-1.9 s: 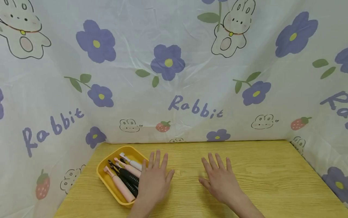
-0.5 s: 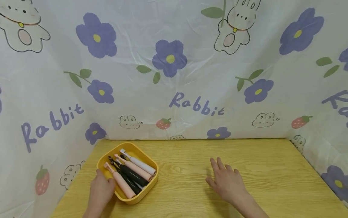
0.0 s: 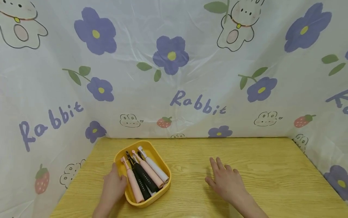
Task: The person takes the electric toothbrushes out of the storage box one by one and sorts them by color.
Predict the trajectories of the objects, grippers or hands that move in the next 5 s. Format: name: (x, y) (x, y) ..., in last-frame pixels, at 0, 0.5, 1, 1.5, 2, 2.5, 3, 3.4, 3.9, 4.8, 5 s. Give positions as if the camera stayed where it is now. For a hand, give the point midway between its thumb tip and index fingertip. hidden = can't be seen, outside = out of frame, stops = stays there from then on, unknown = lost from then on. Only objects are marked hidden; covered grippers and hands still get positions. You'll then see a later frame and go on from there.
yellow storage box: (142, 173) (171, 181) (193, 188) (199, 188) stops
white electric toothbrush: (154, 167) (182, 176) (204, 186) (209, 186) (210, 186) (210, 189) (210, 185) (211, 185) (213, 180) (237, 145) (237, 143)
pink electric toothbrush: (149, 170) (176, 179) (197, 187) (202, 188) stops
black electric toothbrush: (144, 174) (170, 182) (190, 188) (196, 187) stops
pink electric toothbrush: (133, 180) (159, 185) (178, 190) (184, 190) stops
black electric toothbrush: (139, 179) (165, 185) (185, 191) (190, 191) stops
left hand: (115, 167) (144, 166) (165, 168) (170, 168) stops
right hand: (203, 167) (203, 171) (205, 166) (210, 165) (201, 160) (196, 161) (196, 172) (201, 186) (204, 178) (227, 144) (227, 143)

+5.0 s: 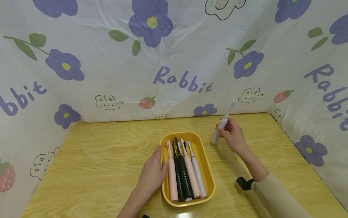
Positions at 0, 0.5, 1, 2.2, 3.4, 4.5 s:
pink electric toothbrush: (190, 169) (190, 169) (190, 169) (190, 169) (200, 162) (245, 124)
left hand: (158, 151) (162, 152) (164, 154) stops
right hand: (213, 123) (214, 121) (211, 120) (184, 142) (188, 155) (234, 119)

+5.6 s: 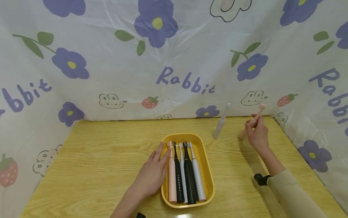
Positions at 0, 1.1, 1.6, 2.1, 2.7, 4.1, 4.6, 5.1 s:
black electric toothbrush: (189, 174) (189, 174) (189, 174) (189, 173) (178, 174) (214, 156) (240, 148) (254, 148)
right hand: (243, 119) (253, 112) (203, 128) (182, 147) (170, 160) (204, 157) (228, 148) (241, 146)

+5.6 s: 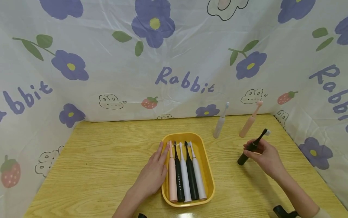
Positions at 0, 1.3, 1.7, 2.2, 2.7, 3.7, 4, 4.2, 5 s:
pink electric toothbrush: (172, 171) (172, 171) (172, 171) (172, 171) (173, 170) (178, 168) (184, 161) (192, 155) (240, 122)
right hand: (238, 147) (223, 138) (182, 148) (171, 151) (167, 149) (169, 160) (175, 153) (182, 146) (225, 118)

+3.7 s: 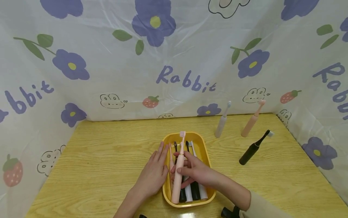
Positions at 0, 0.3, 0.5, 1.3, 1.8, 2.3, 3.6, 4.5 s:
pink electric toothbrush: (179, 168) (185, 161) (193, 154) (242, 122) (280, 98) (280, 114) (259, 123) (258, 123)
right hand: (170, 159) (176, 153) (183, 146) (227, 118) (264, 96) (268, 111) (256, 118) (262, 113)

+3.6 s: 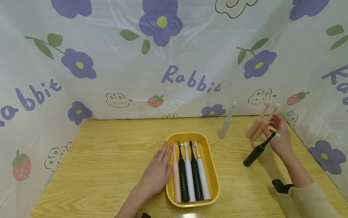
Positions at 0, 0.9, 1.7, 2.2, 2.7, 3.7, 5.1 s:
black electric toothbrush: (182, 172) (182, 172) (182, 172) (182, 172) (184, 170) (208, 160) (273, 157)
right hand: (262, 119) (269, 113) (184, 148) (177, 145) (176, 157) (196, 159) (261, 153)

